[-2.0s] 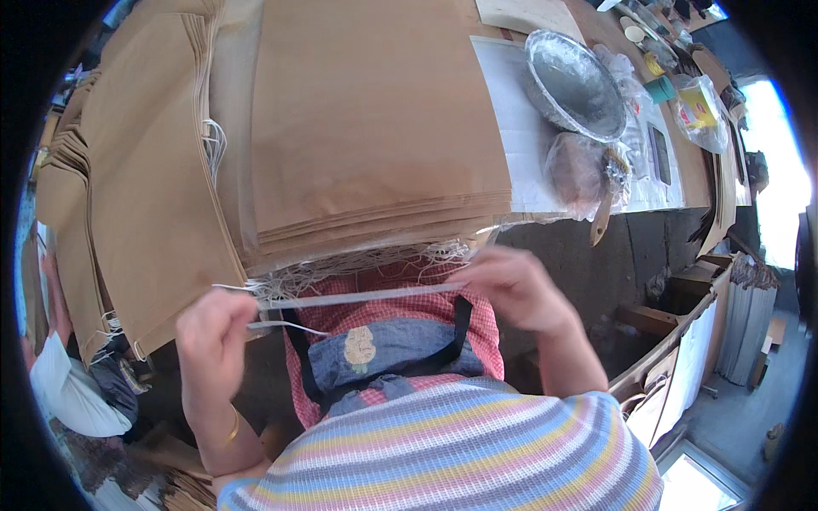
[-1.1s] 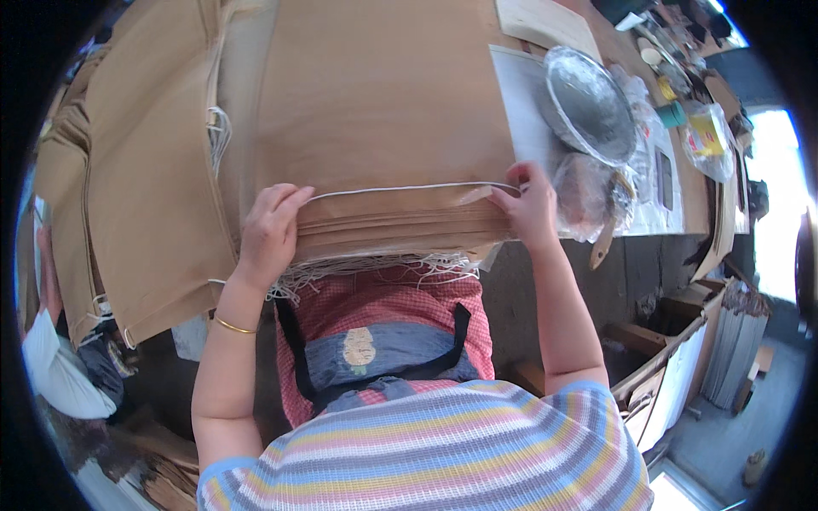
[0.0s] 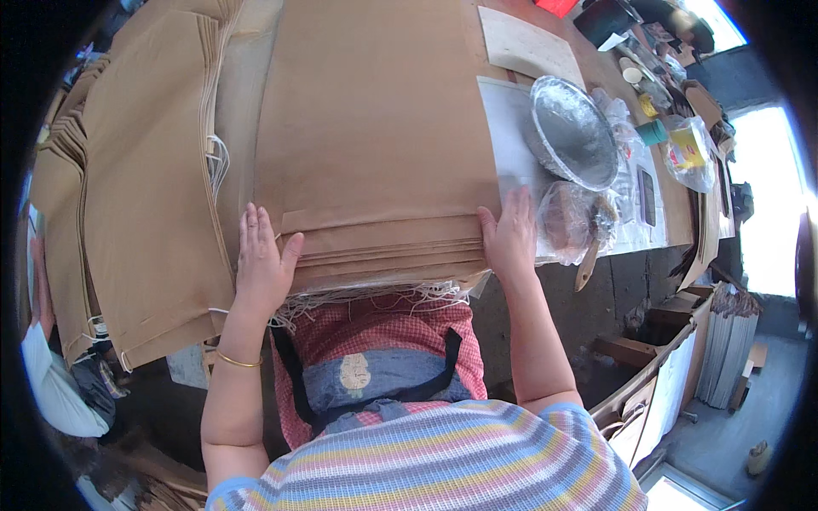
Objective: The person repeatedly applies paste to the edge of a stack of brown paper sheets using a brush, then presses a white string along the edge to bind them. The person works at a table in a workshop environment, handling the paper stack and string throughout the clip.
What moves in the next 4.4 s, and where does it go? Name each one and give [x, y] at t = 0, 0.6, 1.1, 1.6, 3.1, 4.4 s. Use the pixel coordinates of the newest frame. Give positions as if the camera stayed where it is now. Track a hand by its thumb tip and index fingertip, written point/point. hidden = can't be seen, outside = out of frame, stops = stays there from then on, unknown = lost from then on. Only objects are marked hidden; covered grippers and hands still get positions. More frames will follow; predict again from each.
wooden-handled paste brush: [594, 245] [594, 245] [594, 245] [591, 237] [349, 205] [619, 214]
brown paper bag: [373, 105] [349, 133] [146, 203] [150, 196] stops
white string: hidden hidden [255, 305] [228, 311] stops
left hand: [302, 240]/[257, 209] [263, 277]/[259, 285] [111, 345]/[118, 344] [223, 339]/[218, 340] [306, 288]/[303, 287] [299, 283]/[290, 287]
right hand: [476, 213]/[506, 186] [504, 232]/[500, 219] [245, 280]/[241, 248] [590, 261]/[578, 236] [344, 197]/[365, 208] [615, 221]/[613, 207]

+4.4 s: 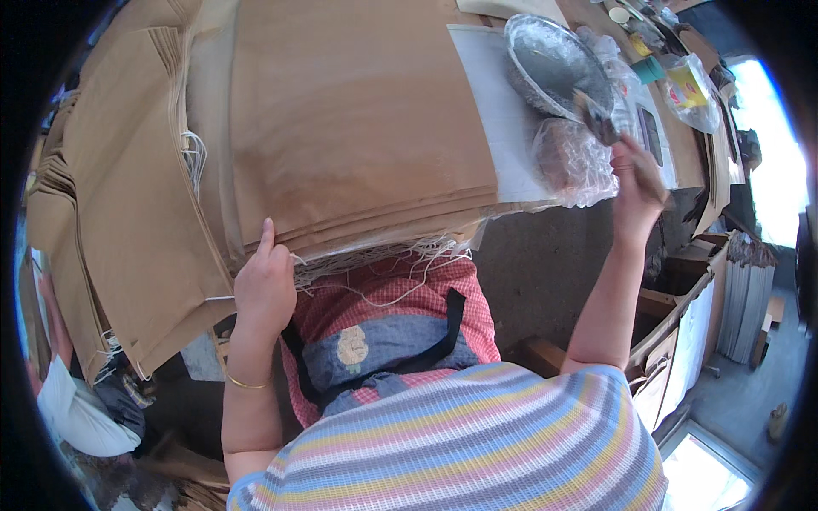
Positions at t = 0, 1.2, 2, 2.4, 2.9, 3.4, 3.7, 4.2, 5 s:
wooden-handled paste brush: [619, 147] [601, 180] [601, 180] [601, 180] [601, 180] [601, 180] [601, 180] [601, 180] [598, 157]
brown paper bag: [358, 109] [358, 109] [358, 109] [358, 109] [340, 85] [343, 74] [336, 65] [221, 134] [131, 197]
white string: [299, 259] [357, 338] [371, 183] [369, 185] hidden hidden hidden hidden [217, 301]
left hand: [288, 259]/[280, 263] [326, 344]/[322, 340] [262, 207]/[257, 198] [278, 226]/[287, 206] [271, 201]/[258, 201] [296, 219]/[249, 191] [274, 214]/[235, 191] [183, 316]/[187, 324] [170, 304]/[155, 291]
right hand: [616, 155]/[611, 140] [388, 344]/[387, 334] [477, 166]/[487, 162] [472, 168]/[480, 154] [451, 156]/[457, 127] [457, 164]/[490, 132] [493, 154]/[494, 129] [413, 184]/[407, 167] [589, 203]/[570, 170]

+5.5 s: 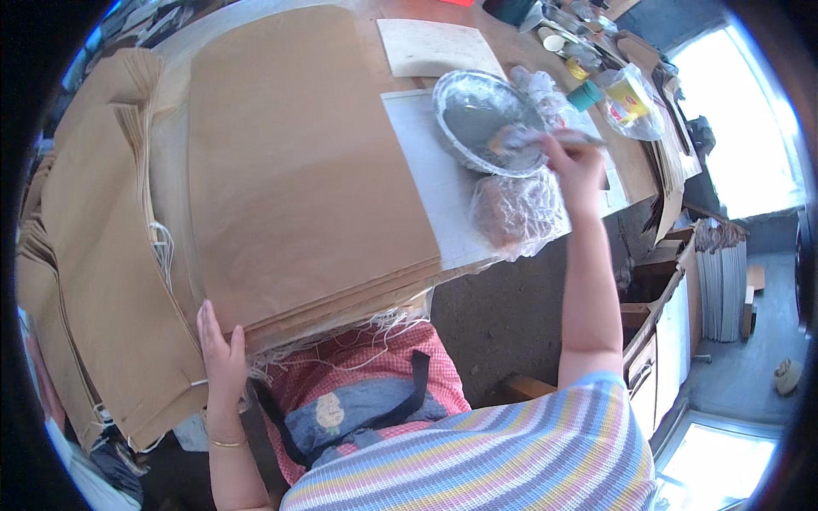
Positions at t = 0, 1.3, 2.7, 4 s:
wooden-handled paste brush: [543, 139] [275, 290] [537, 244] [537, 244]
white string: hidden [279, 343] [335, 401] [330, 269]
left hand: [236, 328]/[208, 302] [264, 356]/[262, 352] [305, 424]/[301, 421] [252, 315]/[255, 296]
right hand: [546, 141]/[548, 144] [284, 297]/[277, 286] [388, 385]/[371, 369] [417, 251]/[419, 236]

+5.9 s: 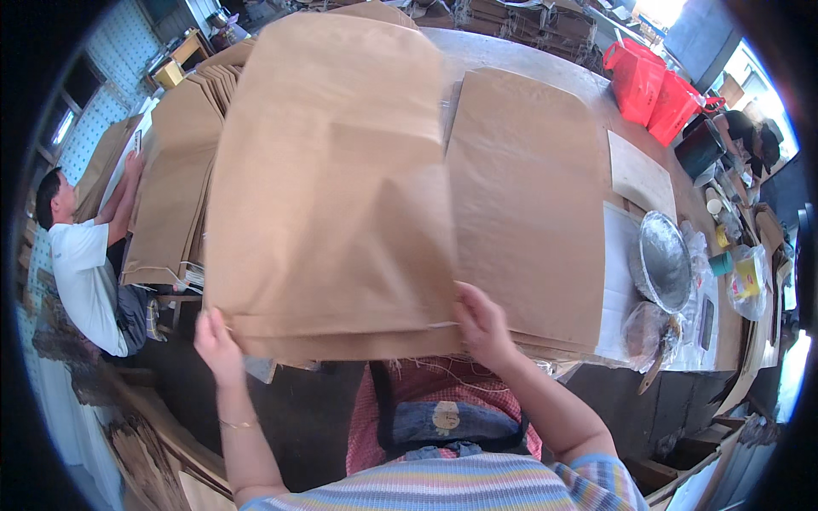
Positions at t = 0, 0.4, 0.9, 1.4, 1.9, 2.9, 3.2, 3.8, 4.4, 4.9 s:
wooden-handled paste brush: [660, 355] [660, 355] [668, 353] [540, 314] [587, 312] [667, 354] stops
brown paper bag: [335, 192] [309, 202] [318, 187] stops
brown paper bag: [527, 204] [527, 204] [527, 204] [527, 204] [527, 204] [527, 204] [527, 204] [527, 204] [527, 204] [539, 228]
white string: [442, 324] [398, 344] [374, 327] [374, 327] [374, 327] [374, 327] hidden hidden hidden hidden
white string: hidden hidden hidden [458, 364] [461, 349] [448, 407] [504, 329] [495, 306] [504, 313] hidden
left hand: [216, 308]/[223, 318] [195, 283]/[189, 283] [434, 373]/[436, 368] [417, 371]/[426, 359] [428, 344]/[427, 339] [473, 407]/[474, 402] [418, 307]/[423, 303] [406, 288]/[401, 291] [438, 318]/[452, 302] [429, 283]/[421, 280]
right hand: [455, 304]/[450, 287] [459, 387]/[445, 361] [668, 360]/[674, 349] [531, 300]/[528, 311] [585, 296]/[589, 315] [492, 419]/[483, 403] [607, 357]/[603, 348] [585, 325]/[590, 320] [575, 333]/[581, 323] [576, 313]/[583, 297]

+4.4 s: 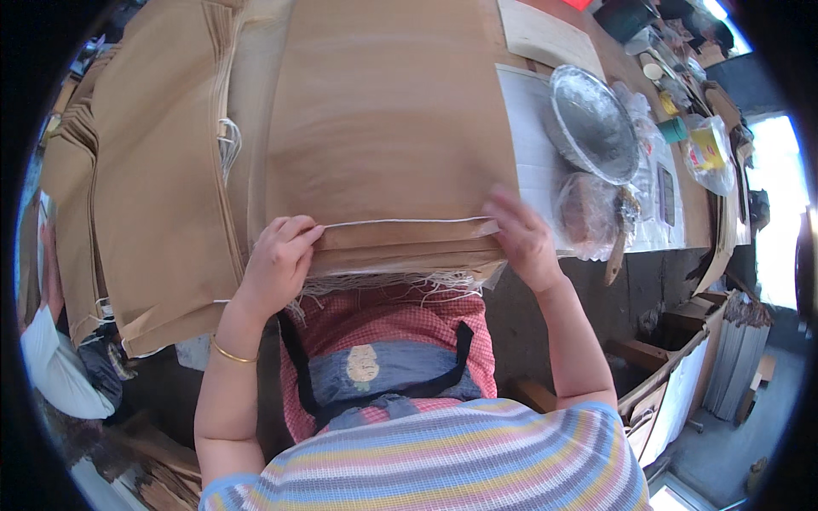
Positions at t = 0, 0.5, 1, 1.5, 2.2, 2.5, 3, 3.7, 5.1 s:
wooden-handled paste brush: [621, 238] [621, 238] [621, 238] [621, 238] [621, 238] [621, 238] [621, 238] [605, 141] [350, 214]
brown paper bag: [390, 112] [386, 111] [394, 103] [403, 127] [143, 174] [177, 170] [156, 171] stops
white string: [403, 221] hidden hidden hidden [252, 291] [263, 309] [248, 310] [226, 310] [226, 310]
left hand: [309, 255]/[319, 232] [297, 216]/[286, 217] [315, 229]/[273, 195] [303, 260]/[305, 264] [110, 324]/[116, 323] [117, 315]/[114, 317] [297, 244]/[268, 200] [335, 282]/[336, 259] [307, 279]/[307, 272]
right hand: [493, 227]/[496, 213] [490, 201]/[495, 179] [497, 211]/[528, 185] [558, 252]/[548, 231] [252, 245]/[252, 225] [296, 343]/[276, 299] [634, 250]/[635, 224] [597, 135]/[602, 138] [340, 220]/[341, 211]

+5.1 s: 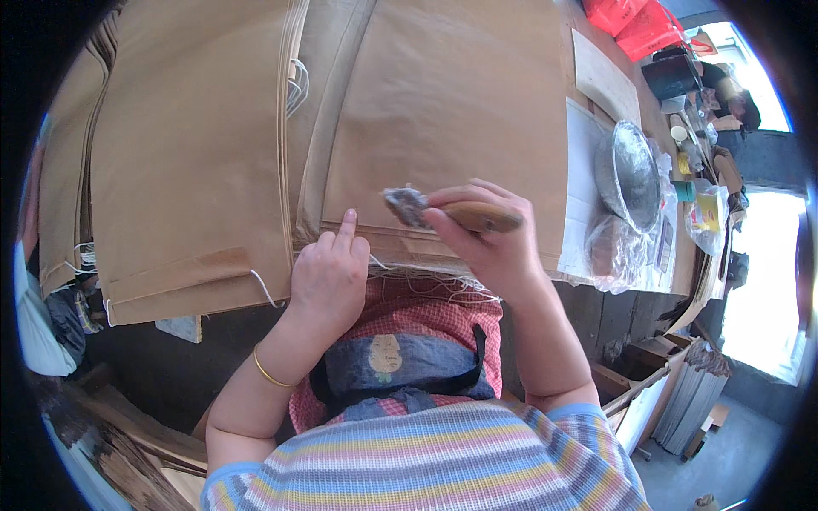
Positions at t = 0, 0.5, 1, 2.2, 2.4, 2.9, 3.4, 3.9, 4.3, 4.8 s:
wooden-handled paste brush: [450, 212] [562, 228] [639, 270] [634, 284] stops
brown paper bag: [450, 115] [450, 115] [450, 115] [450, 115] [450, 115] [453, 96] [459, 94] [463, 87] [464, 115] [179, 100]
white string: [378, 262] [369, 263] [397, 273] [468, 212] [473, 214] [519, 244] [558, 273] [474, 266] [390, 260] [289, 253]
left hand: [351, 261]/[352, 254] [339, 261]/[342, 253] [363, 273]/[357, 279] [343, 182]/[346, 167] [347, 211]/[363, 193] [354, 190]/[344, 182] [391, 237]/[357, 168] [345, 195]/[320, 158] [356, 260]/[348, 264] [93, 281]/[101, 289]
right hand: [432, 213]/[435, 204] [557, 216]/[561, 222] [633, 287]/[638, 274] [543, 237]/[553, 234] [538, 238]/[552, 235] [527, 216]/[529, 209] [490, 230]/[525, 198] [559, 230]/[560, 208] [557, 257]/[555, 247] [293, 225]/[289, 194]

